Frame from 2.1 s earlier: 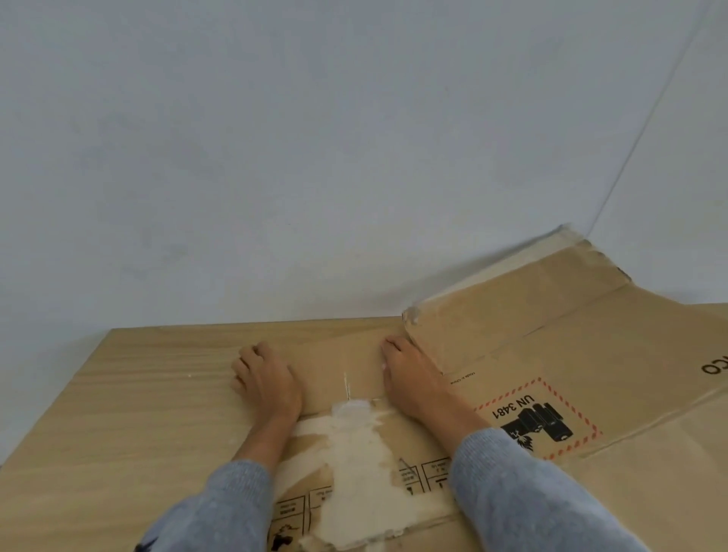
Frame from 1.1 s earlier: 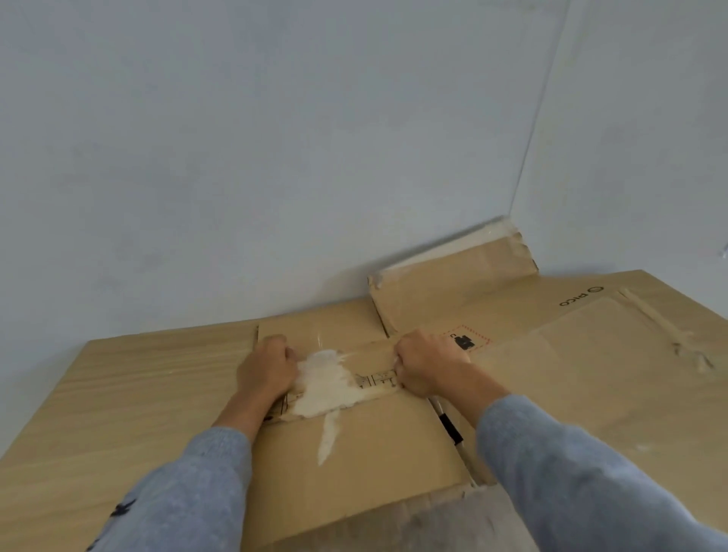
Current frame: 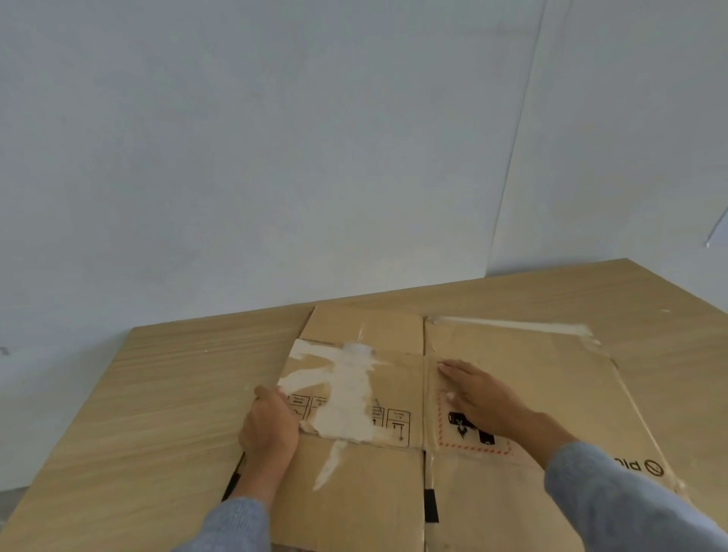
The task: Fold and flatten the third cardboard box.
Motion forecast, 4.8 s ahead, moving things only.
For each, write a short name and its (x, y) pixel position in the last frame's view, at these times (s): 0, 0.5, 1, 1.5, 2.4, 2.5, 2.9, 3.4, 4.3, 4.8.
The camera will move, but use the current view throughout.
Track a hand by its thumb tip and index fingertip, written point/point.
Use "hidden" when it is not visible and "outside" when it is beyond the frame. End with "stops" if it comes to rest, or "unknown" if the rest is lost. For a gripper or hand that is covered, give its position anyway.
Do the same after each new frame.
flattened brown cardboard box: (441, 412) (425, 376) (430, 376) (427, 372) (440, 382) (447, 387) (506, 443) (529, 449) (560, 440) (681, 390)
left hand: (279, 388)/(270, 402) (283, 410)/(267, 413) (309, 427)/(277, 409) (349, 378)/(350, 354) (439, 332)/(429, 310) (445, 340)/(433, 317) (448, 398)/(445, 401) (444, 420)/(380, 436) (423, 392)/(392, 415) (540, 327)/(502, 348)
right hand: (446, 391)/(440, 361) (484, 405)/(489, 367) (461, 380)/(461, 349) (457, 346)/(458, 322) (493, 349)/(494, 331) (503, 353)/(515, 339) (520, 377)/(508, 353) (586, 390)/(596, 383) (678, 371)/(682, 388) outside

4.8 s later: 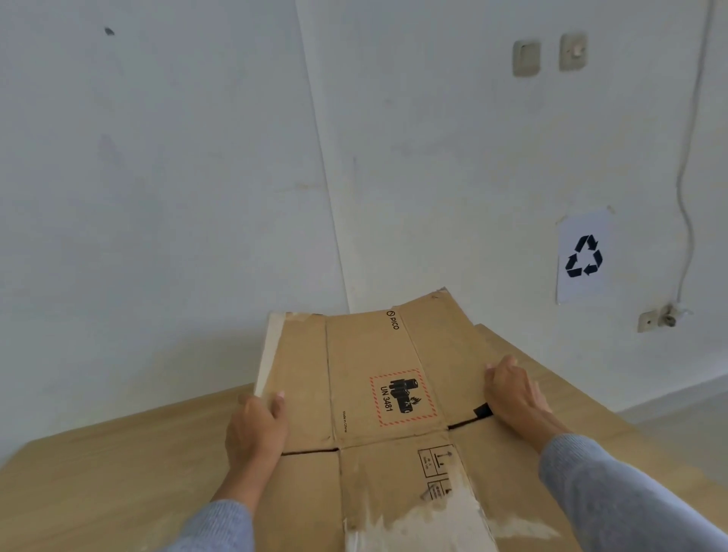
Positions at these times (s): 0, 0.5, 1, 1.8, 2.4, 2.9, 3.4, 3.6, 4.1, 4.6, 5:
flattened brown cardboard box: (391, 428) (594, 364) (646, 341) (692, 422) (675, 490) (652, 512) (645, 514) (646, 516) (647, 515) (670, 515) (675, 517)
left hand: (278, 390)/(261, 411) (477, 335)/(459, 356) (551, 313)/(532, 325) (622, 410)/(609, 413) (612, 482)/(601, 485) (600, 511)/(584, 503) (606, 514)/(584, 518) (606, 514)/(577, 515) (607, 514)/(577, 515) outside/(657, 546) outside
right hand: (492, 362)/(500, 377) (683, 303)/(686, 317) (715, 293)/(719, 305) (723, 374)/(725, 379) (697, 441)/(702, 446) (678, 480)/(674, 476) (674, 503)/(678, 489) (674, 503)/(676, 486) (678, 501)/(683, 486) (727, 547)/(699, 523) outside

